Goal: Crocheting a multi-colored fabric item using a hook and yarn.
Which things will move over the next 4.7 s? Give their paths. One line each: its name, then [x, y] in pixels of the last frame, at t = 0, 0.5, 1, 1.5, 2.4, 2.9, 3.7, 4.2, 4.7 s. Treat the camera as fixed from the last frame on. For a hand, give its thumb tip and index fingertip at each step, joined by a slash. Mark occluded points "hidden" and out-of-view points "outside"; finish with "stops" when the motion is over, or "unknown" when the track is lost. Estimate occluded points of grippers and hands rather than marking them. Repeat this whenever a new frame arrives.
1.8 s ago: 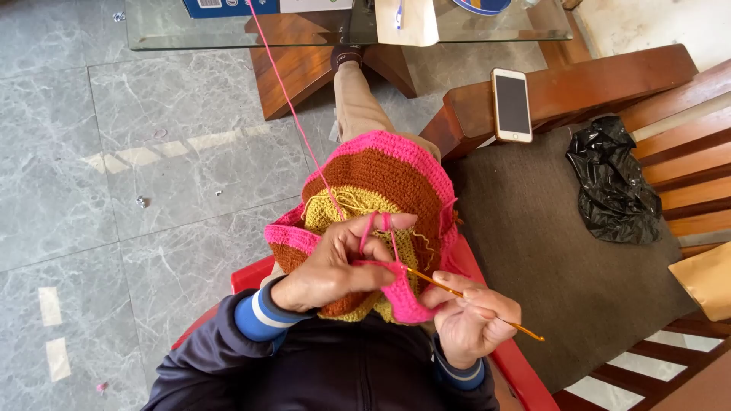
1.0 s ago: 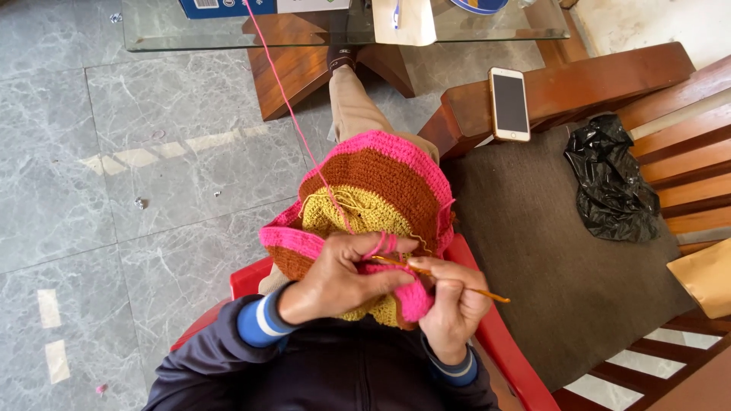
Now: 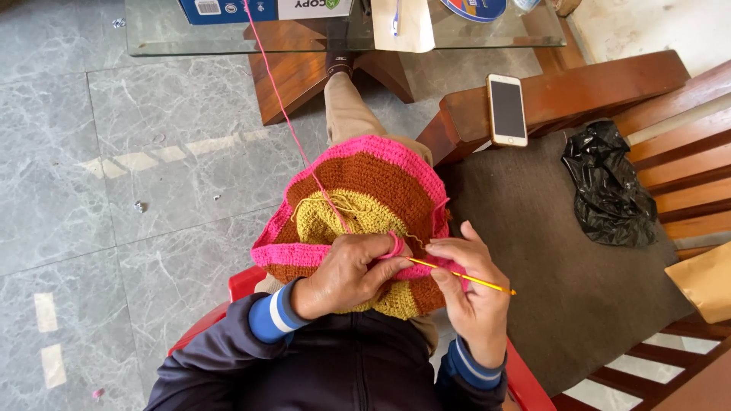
orange crochet hook: [457, 274] [459, 273] [458, 259] [462, 261] [470, 291] [465, 284] [465, 296] [419, 272] [475, 300]
pink yarn strand: [302, 151] [299, 149] [304, 146] [303, 150] [299, 150] [298, 151] [316, 150] [314, 152] [303, 149]
left hand: [411, 257]/[402, 263] [408, 267]/[416, 208] [397, 279]/[411, 217] [389, 277]/[406, 235] [387, 265]/[387, 266] [386, 250]/[386, 249] [414, 293]/[365, 182] [405, 291]/[386, 189] [392, 263]/[385, 197]
right hand: [433, 269]/[431, 251] [444, 271]/[434, 261] [426, 250]/[434, 247] [474, 257]/[457, 256] [456, 278]/[455, 289] [466, 281]/[449, 281] [462, 287]/[456, 287] [430, 289]/[430, 280] [477, 296]/[464, 288]

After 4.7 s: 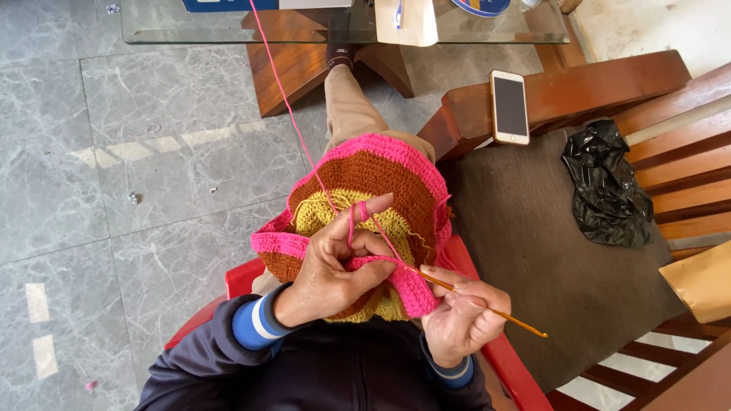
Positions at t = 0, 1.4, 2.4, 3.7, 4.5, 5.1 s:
orange crochet hook: [476, 301] [475, 315] [455, 234] [465, 255] [468, 278] [454, 248]
left hand: [394, 263]/[388, 196] [402, 293]/[414, 209] [403, 241]/[408, 241] [399, 266]/[395, 189] [384, 274]/[409, 217] [392, 260]/[406, 218]
right hand: [478, 298]/[465, 289] [468, 311]/[463, 302] [451, 232]/[437, 219] [450, 250]/[440, 247] [458, 274]/[450, 271] [457, 244]/[448, 249]

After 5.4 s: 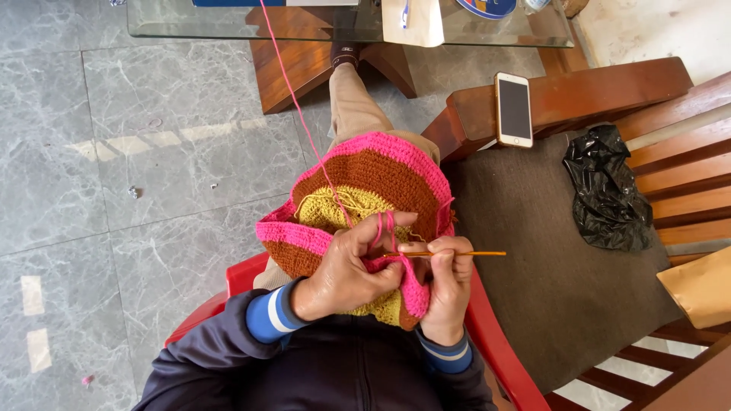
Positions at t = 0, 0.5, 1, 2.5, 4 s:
orange crochet hook: [445, 253] [464, 252] [452, 257] [455, 251] [428, 225]
pink, brown and yellow crocheted piece: [361, 220] [364, 220] [362, 220] [365, 220] [393, 227]
pink yarn strand: [313, 146] [318, 145] [316, 144] [321, 146] [298, 130]
left hand: [400, 263]/[414, 217] [406, 267]/[407, 193] [416, 279]/[412, 198] [406, 284]/[420, 217] [384, 231]/[383, 228]
right hand: [443, 251]/[434, 251] [466, 254]/[452, 249] [456, 251]/[441, 251] [458, 251]/[457, 237] [397, 287]/[411, 232]

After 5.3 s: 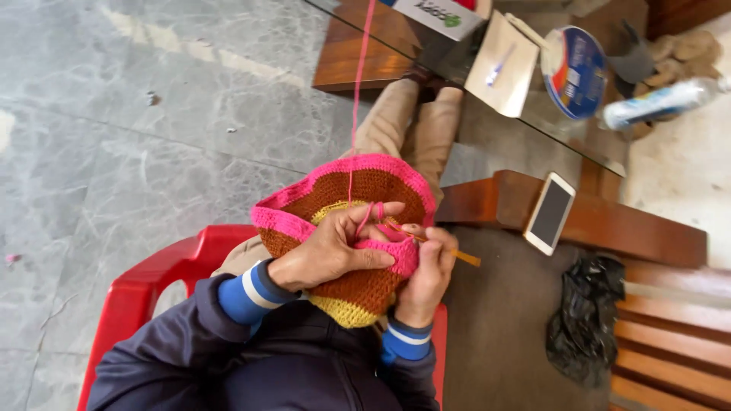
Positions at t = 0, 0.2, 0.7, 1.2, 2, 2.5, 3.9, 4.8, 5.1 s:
orange crochet hook: [432, 240] [442, 230] [474, 276] [465, 336] [476, 328] [465, 312] [477, 329] [456, 316] [444, 301]
pink, brown and yellow crocheted piece: [348, 228] [353, 231] [358, 243] [366, 247] [362, 247] [365, 250] [362, 247] stops
pink yarn strand: [354, 131] [344, 133] [357, 147] [395, 172] [372, 173] [359, 167] [393, 179] stops
left hand: [395, 263]/[404, 200] [385, 256]/[397, 202] [395, 278]/[410, 236] [427, 305]/[438, 278] [420, 291]/[417, 283] [397, 247]/[413, 222] [425, 303]/[425, 221] [428, 296]/[416, 219] [431, 300]/[428, 235]
right hand: [435, 242]/[428, 231] [434, 223]/[419, 217] [457, 267]/[439, 267] [453, 322]/[451, 312] [465, 311]/[463, 311] [458, 311]/[450, 310] [471, 319]/[469, 310] [443, 318]/[438, 297] [435, 295]/[432, 287]

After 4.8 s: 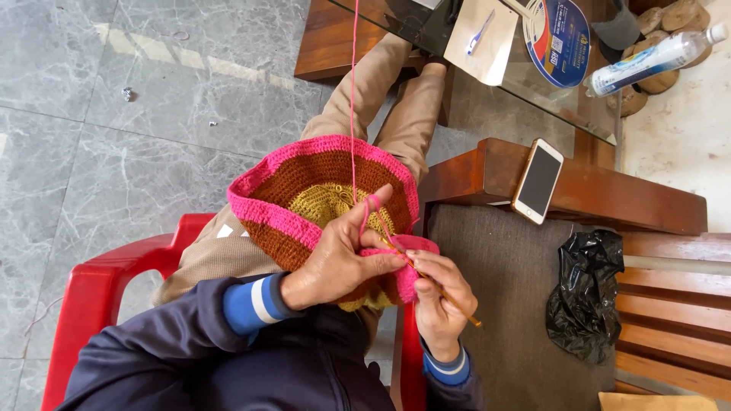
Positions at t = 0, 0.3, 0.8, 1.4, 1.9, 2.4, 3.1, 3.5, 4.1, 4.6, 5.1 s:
orange crochet hook: [434, 282] [420, 268] [445, 298] [446, 313] [447, 312] [444, 282] [448, 269] [449, 277] [447, 269] [454, 270] [452, 298]
left hand: [402, 262]/[388, 185] [407, 268]/[400, 199] [396, 265]/[406, 197] [390, 265]/[410, 218] [393, 275]/[414, 229] [402, 282]/[418, 224] [375, 292]/[413, 230] [393, 280]/[409, 215] [387, 270]/[401, 246] [387, 274]/[405, 248] [383, 268]/[393, 265]
right hand: [419, 284]/[415, 265] [411, 262]/[408, 255] [445, 293]/[443, 287] [446, 309]/[443, 303] [447, 304]/[443, 299] [439, 278]/[421, 266] [454, 268]/[440, 266] [450, 276]/[443, 268] [458, 267]/[445, 262] [463, 268]/[450, 265] [445, 292]/[439, 286]

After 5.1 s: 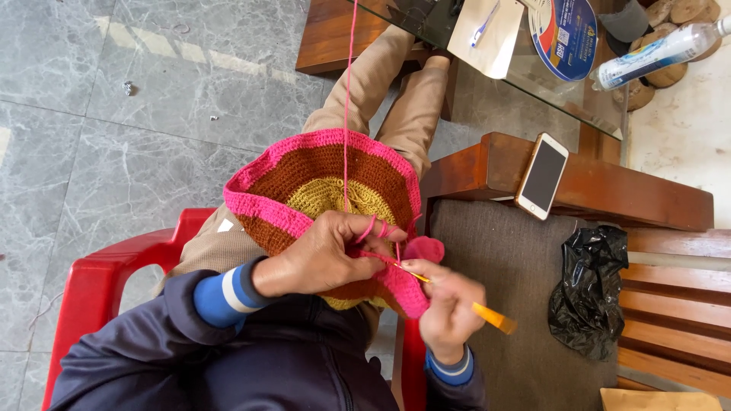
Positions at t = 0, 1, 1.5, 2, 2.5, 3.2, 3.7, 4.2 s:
orange crochet hook: [453, 295] [459, 287] [413, 286] [450, 301] [451, 265] [448, 289] [445, 293] [459, 314]
pink yarn strand: [346, 137] [347, 137] [357, 137] [341, 139] [354, 138] [367, 137] [371, 138] [355, 137]
left hand: [384, 264]/[394, 262] [386, 263]/[396, 235] [405, 272]/[390, 189] [387, 257]/[403, 207] [394, 263]/[407, 230] [413, 276]/[395, 183] [399, 279]/[412, 197] [387, 272]/[416, 215]
right hand: [447, 289]/[441, 283] [462, 286]/[452, 279] [406, 276]/[409, 270] [449, 298]/[446, 287] [459, 265]/[442, 261] [447, 289]/[445, 279] [445, 291]/[439, 286] [460, 311]/[453, 304]

